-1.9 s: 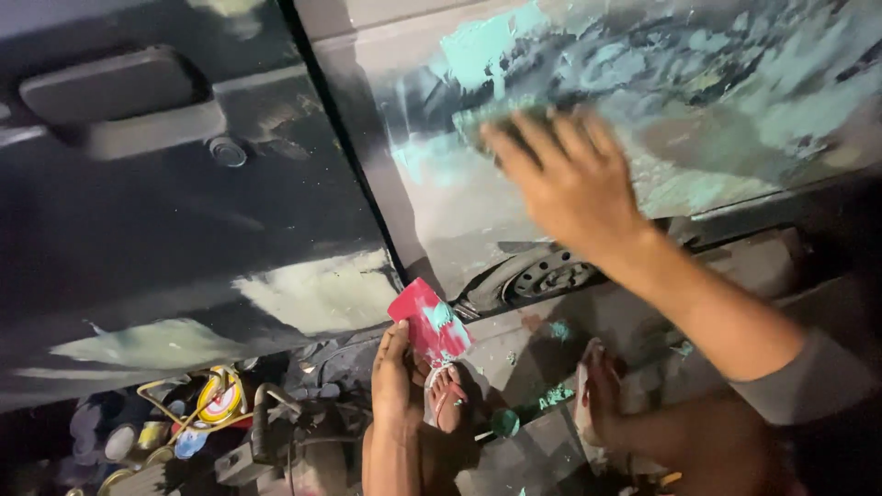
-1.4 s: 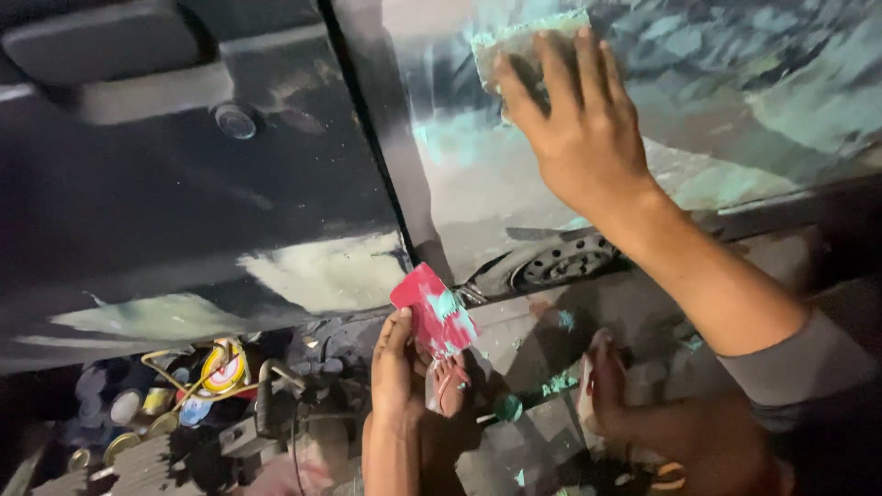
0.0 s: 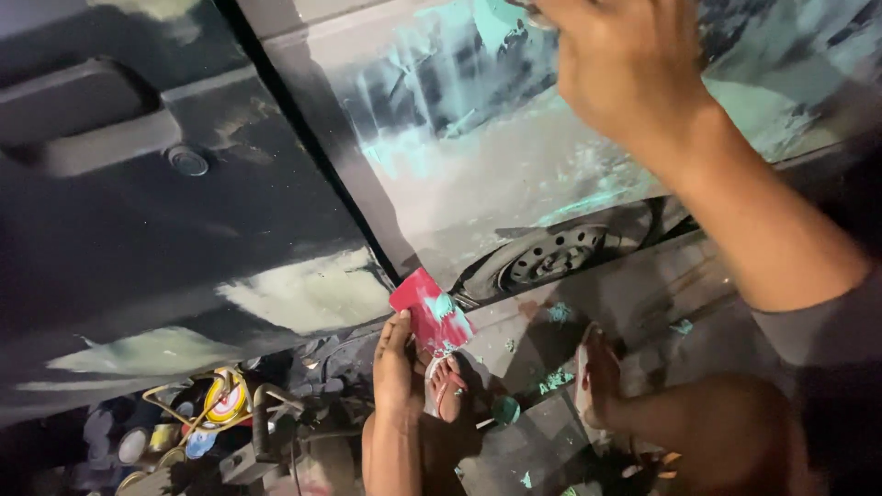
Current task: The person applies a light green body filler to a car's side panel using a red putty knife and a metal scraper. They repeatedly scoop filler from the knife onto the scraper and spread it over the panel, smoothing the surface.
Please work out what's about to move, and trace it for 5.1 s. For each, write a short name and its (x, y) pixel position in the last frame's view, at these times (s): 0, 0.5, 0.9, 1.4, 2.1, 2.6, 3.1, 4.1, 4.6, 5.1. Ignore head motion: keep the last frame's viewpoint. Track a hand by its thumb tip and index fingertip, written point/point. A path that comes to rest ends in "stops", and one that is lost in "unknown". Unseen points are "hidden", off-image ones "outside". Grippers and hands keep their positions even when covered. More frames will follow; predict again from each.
metal scraper: (519, 72) (519, 113) (519, 141) (496, 110) (447, 79) (482, 198) (509, 42) (471, 133) (497, 161) (473, 105)
left hand: (408, 316)/(408, 327) (390, 320)/(392, 324) (396, 319)/(396, 329) (416, 310)/(418, 321) (396, 315)/(399, 323) (400, 321)/(404, 327) (408, 316)/(405, 330) (420, 314)/(426, 318) (406, 319)/(408, 328) (400, 322)/(401, 329)

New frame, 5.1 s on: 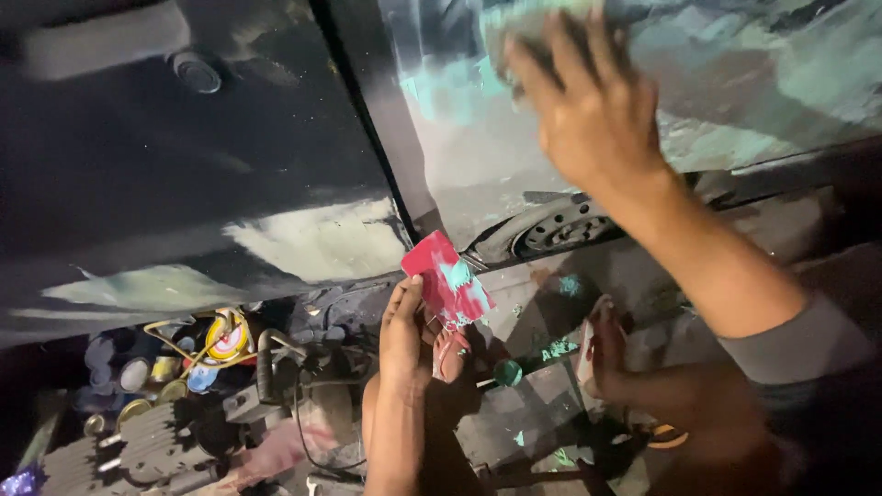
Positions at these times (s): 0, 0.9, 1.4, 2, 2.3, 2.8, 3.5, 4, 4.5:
metal scraper: (540, 39) (515, 101) (504, 128) (470, 122) (473, 201) (466, 120) (463, 112) (480, 182) (460, 145)
left hand: (418, 283)/(420, 290) (433, 274)/(436, 285) (413, 287)/(422, 290) (409, 286)/(418, 288) (401, 291)/(411, 292) stops

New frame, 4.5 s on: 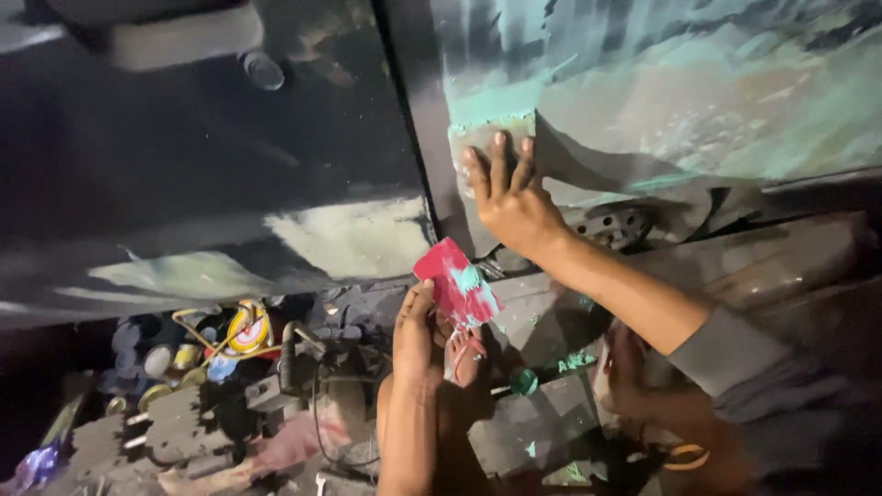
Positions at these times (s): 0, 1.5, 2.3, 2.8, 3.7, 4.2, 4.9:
red plastic putty knife: (455, 282) (458, 283) (452, 287) (446, 286) stops
metal scraper: (493, 147) outside (528, 128) (513, 130) (510, 146) (513, 13) (489, 204)
left hand: (429, 289)/(436, 294) (433, 287)/(431, 297) (428, 288)/(425, 302) (422, 289)/(421, 299) stops
right hand: (487, 180)/(471, 153) (614, 2)/outside (519, 170)/(505, 128) (512, 172)/(486, 141) (496, 181)/(488, 155) (503, 41)/outside (481, 225)/(466, 192)

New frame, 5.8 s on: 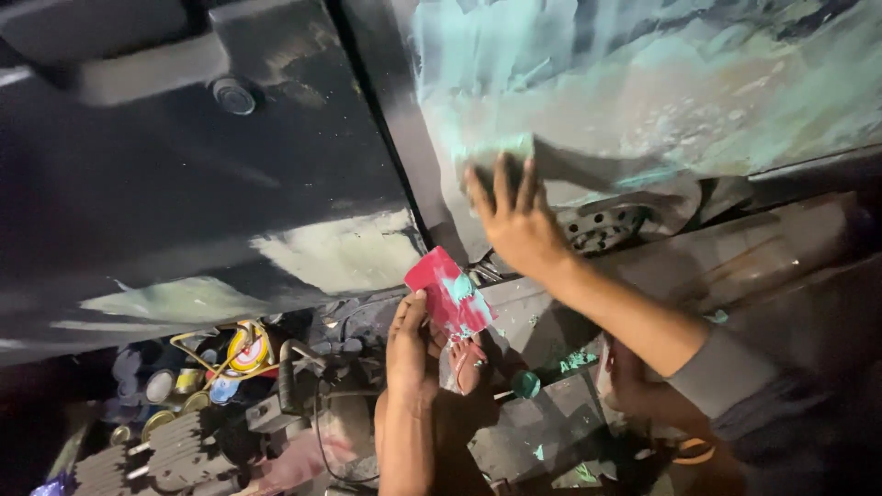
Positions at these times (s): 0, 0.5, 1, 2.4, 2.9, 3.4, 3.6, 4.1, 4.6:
red plastic putty knife: (448, 292) (455, 289) (452, 286) (464, 292) (470, 285) (468, 289) (465, 290) (475, 294) (487, 288)
metal scraper: (496, 165) (597, 7) (544, 57) outside outside outside (585, 7) (566, 157) outside
left hand: (423, 296)/(423, 306) (429, 294)/(428, 306) (424, 291)/(424, 301) (439, 296)/(438, 306) (444, 289)/(453, 290) (440, 292)/(442, 301) (438, 295)/(440, 302) (451, 296)/(451, 303) (460, 290)/(461, 299)
right hand: (494, 201)/(467, 170) (639, 50)/outside (537, 97)/(516, 40) outside unknown

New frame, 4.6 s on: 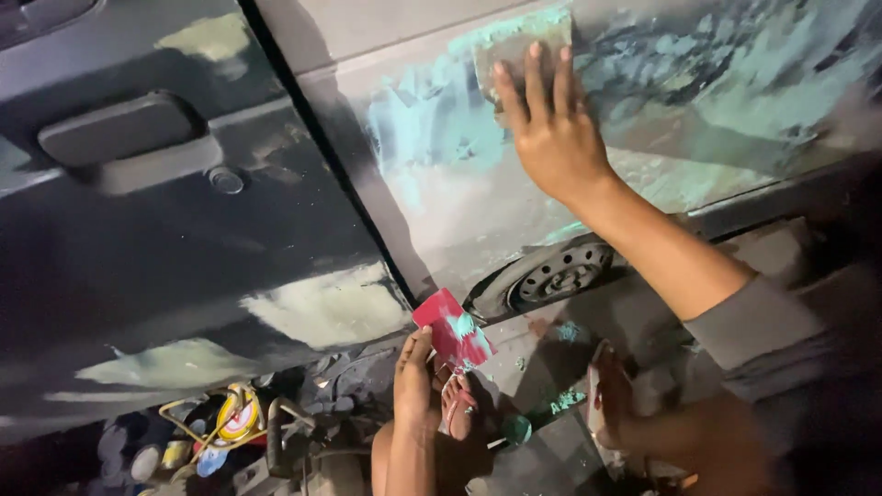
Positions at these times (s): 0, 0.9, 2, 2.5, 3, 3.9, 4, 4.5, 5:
red plastic putty knife: (452, 329) (458, 328) (495, 270) (490, 273) (490, 271) (487, 278) (487, 278) (471, 272) (520, 273)
metal scraper: (524, 55) (504, 145) (573, 247) (571, 256) (576, 261) (545, 287) (547, 286) (533, 324) (573, 273)
left hand: (428, 333)/(429, 341) (434, 332)/(437, 338) (474, 273)/(474, 279) (470, 279)/(470, 287) (472, 276)/(471, 286) (470, 281)/(470, 293) (468, 282)/(468, 294) (451, 280)/(451, 292) (509, 288)/(504, 294)
right hand: (524, 109)/(501, 70) (526, 179)/(479, 148) (571, 274)/(581, 260) (576, 286)/(584, 267) (580, 292)/(589, 275) (546, 315)/(542, 304) (549, 316)/(544, 305) (548, 343)/(547, 343) (568, 288)/(578, 290)

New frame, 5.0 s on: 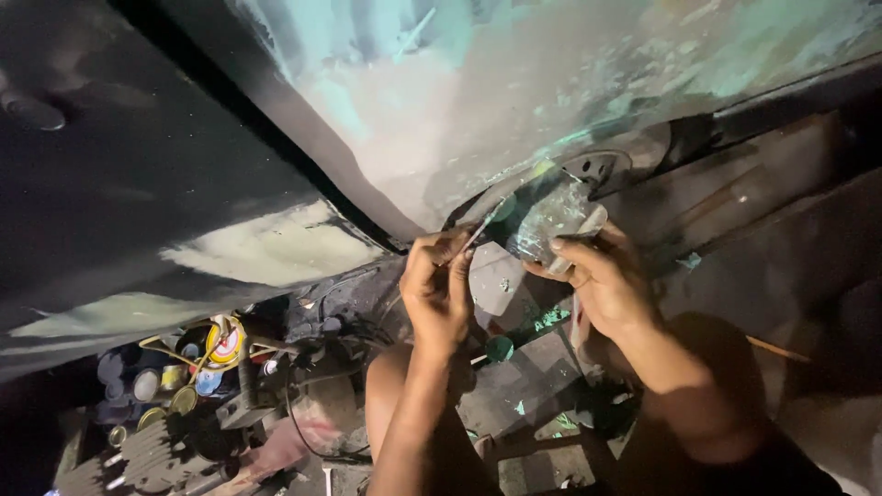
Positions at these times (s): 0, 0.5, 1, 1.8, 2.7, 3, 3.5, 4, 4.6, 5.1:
red plastic putty knife: (485, 225) (499, 241) (456, 232) (475, 240) (420, 232) (433, 234) (442, 241) (477, 267) (479, 263) (427, 234)
metal scraper: (554, 220) (546, 229) (577, 207) (551, 227) (526, 217) (490, 238) (485, 250) (541, 230) (569, 198) (580, 195)
left hand: (470, 244)/(464, 252) (471, 260)/(487, 253) (436, 253)/(445, 248) (446, 250)/(442, 262) (399, 244)/(396, 254) (420, 244)/(419, 255) (431, 247)/(430, 256) (457, 255)/(456, 265) (455, 253)/(452, 262) (405, 244)/(400, 258)
right hand: (547, 241)/(559, 242) (555, 254)/(556, 255) (589, 235)/(577, 202) (555, 262)/(560, 255) (557, 252)/(540, 231) (522, 261)/(484, 253) (535, 260)/(487, 253) (561, 250)/(561, 211) (591, 227)/(591, 206) (608, 211)/(631, 236)

